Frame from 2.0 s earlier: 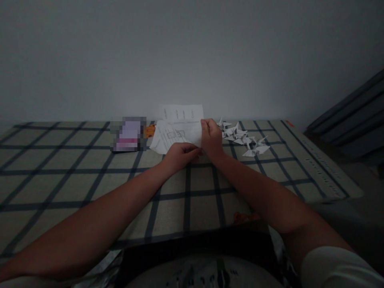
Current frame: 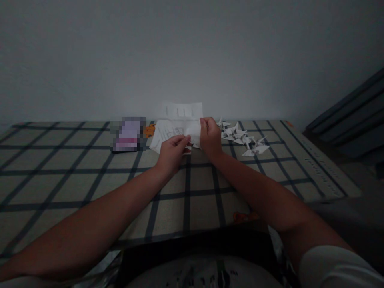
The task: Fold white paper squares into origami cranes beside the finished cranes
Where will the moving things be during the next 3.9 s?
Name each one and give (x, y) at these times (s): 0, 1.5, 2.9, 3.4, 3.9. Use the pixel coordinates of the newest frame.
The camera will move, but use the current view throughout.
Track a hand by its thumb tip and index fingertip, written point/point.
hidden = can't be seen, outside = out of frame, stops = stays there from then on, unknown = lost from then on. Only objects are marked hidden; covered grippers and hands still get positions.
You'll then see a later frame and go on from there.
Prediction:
folded white printed paper sheet: (185, 123) (184, 124) (177, 119) (164, 112) (159, 111)
left hand: (193, 136)/(190, 143) (176, 125)/(171, 128) (180, 127)/(175, 136) (167, 119)/(164, 127) (166, 119)/(161, 127)
right hand: (202, 119)/(200, 126) (202, 120)/(200, 127) (210, 116)/(203, 123) (191, 135)/(190, 131) (193, 136)/(190, 127)

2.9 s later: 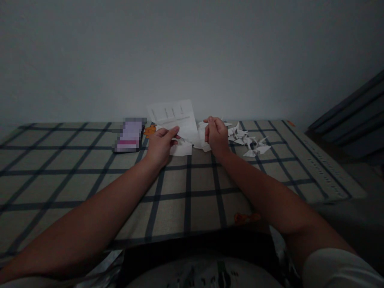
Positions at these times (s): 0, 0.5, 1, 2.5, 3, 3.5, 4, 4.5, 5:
folded white printed paper sheet: (176, 119) (163, 112) (158, 111) (189, 122) (193, 122) (186, 123) (181, 132) (183, 133) (184, 134)
left hand: (179, 127)/(174, 136) (166, 119)/(163, 127) (165, 119)/(160, 127) (181, 131)/(178, 129) (187, 136)/(184, 126) (190, 140)/(188, 140) (191, 141)/(189, 141) (192, 143)/(188, 147) (193, 144)/(185, 151)
right hand: (209, 116)/(203, 123) (190, 135)/(189, 131) (192, 136)/(189, 127) (202, 119)/(201, 123) (201, 122)/(205, 119) (196, 124)/(197, 125) (193, 130)/(194, 130) (194, 127)/(195, 130) (196, 125)/(197, 128)

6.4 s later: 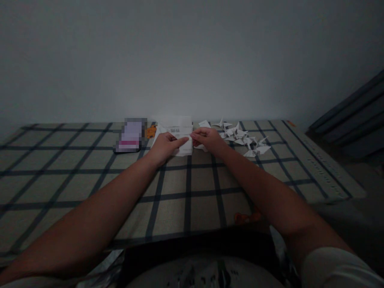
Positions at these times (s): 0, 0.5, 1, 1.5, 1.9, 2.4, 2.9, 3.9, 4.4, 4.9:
folded white printed paper sheet: (178, 130) (175, 128) (172, 126) (169, 124) (178, 130) (180, 133) (182, 134) (181, 132) (185, 131) (186, 148)
left hand: (189, 138)/(187, 138) (186, 136)/(185, 132) (185, 134)/(182, 131) (180, 130)/(180, 130) (188, 137)/(186, 140) (189, 137)/(187, 140) (190, 138)/(186, 144) (188, 137)/(184, 144) (148, 114)/(162, 118) (185, 134)/(185, 138)
right hand: (190, 136)/(191, 139) (188, 139)/(189, 140) (187, 141)/(187, 143) (186, 144)/(191, 150) (188, 138)/(191, 142) (190, 134)/(194, 138) (195, 126)/(196, 128) (191, 130)/(194, 136) (196, 127)/(200, 131) (189, 140)/(193, 142)

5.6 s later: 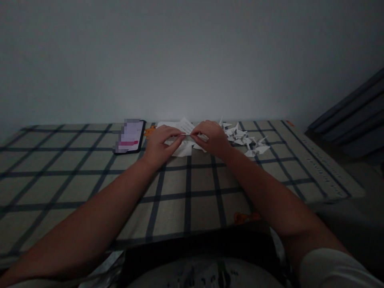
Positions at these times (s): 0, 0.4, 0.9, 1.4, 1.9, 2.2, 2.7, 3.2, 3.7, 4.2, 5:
folded white printed paper sheet: (187, 136) (186, 139) (186, 139) (181, 134) (181, 134) (186, 134) (180, 131) (181, 136) (182, 139) (178, 138) (183, 141)
left hand: (184, 138)/(184, 137) (186, 139)/(186, 139) (182, 138)/(182, 137) (164, 126)/(164, 127) (165, 127)/(165, 127) (170, 131)/(170, 130) (163, 127)/(164, 126) (164, 128)/(164, 126) (171, 130)/(171, 130) (172, 130)/(178, 129) (182, 137)/(183, 136)
right hand: (192, 136)/(193, 137) (189, 138)/(191, 140) (192, 138)/(192, 139) (199, 133)/(200, 134) (199, 133)/(198, 133) (205, 123)/(205, 123) (191, 131)/(200, 124) (176, 132)/(178, 128) (177, 130)/(178, 130) (181, 131)/(180, 131) (186, 136)/(186, 137)

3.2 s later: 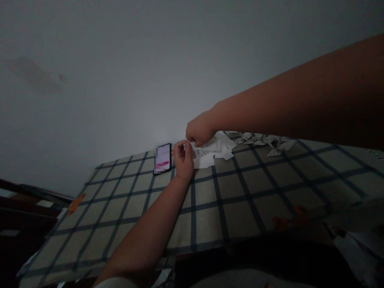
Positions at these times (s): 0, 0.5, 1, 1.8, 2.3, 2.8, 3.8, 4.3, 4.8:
folded white printed paper sheet: (202, 149) (204, 151) (200, 151) (205, 153) (203, 152) (198, 147) (203, 139) (204, 141) (215, 143)
left hand: (188, 145)/(188, 144) (193, 145)/(194, 146) (194, 145)/(199, 144) (203, 150)/(204, 149) (199, 148)/(199, 149) (184, 143)/(187, 146) (198, 145)/(193, 137) (199, 149)/(197, 147) (206, 153)/(208, 147)
right hand: (198, 146)/(199, 142) (198, 145)/(199, 145) (202, 145)/(201, 145) (206, 148)/(206, 149) (208, 147)/(209, 148) (215, 141)/(215, 142) (217, 134)/(215, 131) (213, 131)/(212, 134) (214, 133)/(211, 134)

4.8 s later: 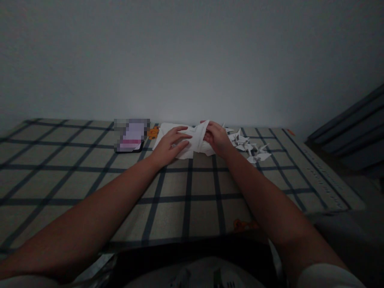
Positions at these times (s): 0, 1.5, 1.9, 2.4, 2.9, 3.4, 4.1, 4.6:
folded white printed paper sheet: (200, 136) (186, 145) (187, 149) (187, 154) stops
right hand: (203, 125)/(199, 125) (197, 129)/(196, 128) (197, 130)/(199, 131) (194, 134)/(194, 134) (195, 135)/(195, 135) stops

